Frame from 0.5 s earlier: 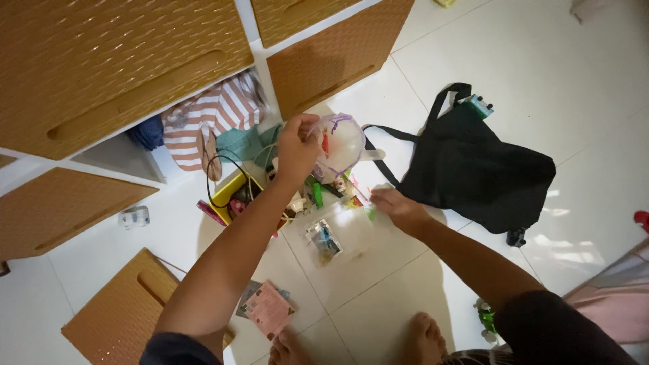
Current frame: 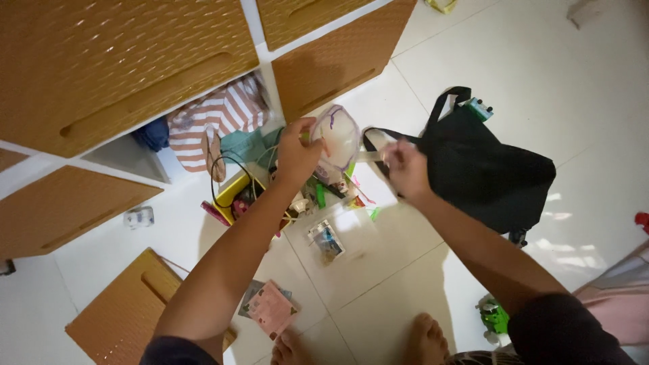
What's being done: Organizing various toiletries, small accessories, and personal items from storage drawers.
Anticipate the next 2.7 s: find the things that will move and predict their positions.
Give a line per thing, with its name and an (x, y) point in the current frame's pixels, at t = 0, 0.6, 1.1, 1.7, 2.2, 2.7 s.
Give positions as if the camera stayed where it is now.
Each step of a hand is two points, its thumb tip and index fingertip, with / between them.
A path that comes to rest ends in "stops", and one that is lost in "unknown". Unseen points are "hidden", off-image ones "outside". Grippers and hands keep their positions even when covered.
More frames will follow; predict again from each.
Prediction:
right hand: (389, 157)/(385, 156) (368, 138)/(370, 137) (375, 198)/(376, 195) (387, 207)/(384, 202) (373, 222)/(365, 211) (372, 210)/(367, 208)

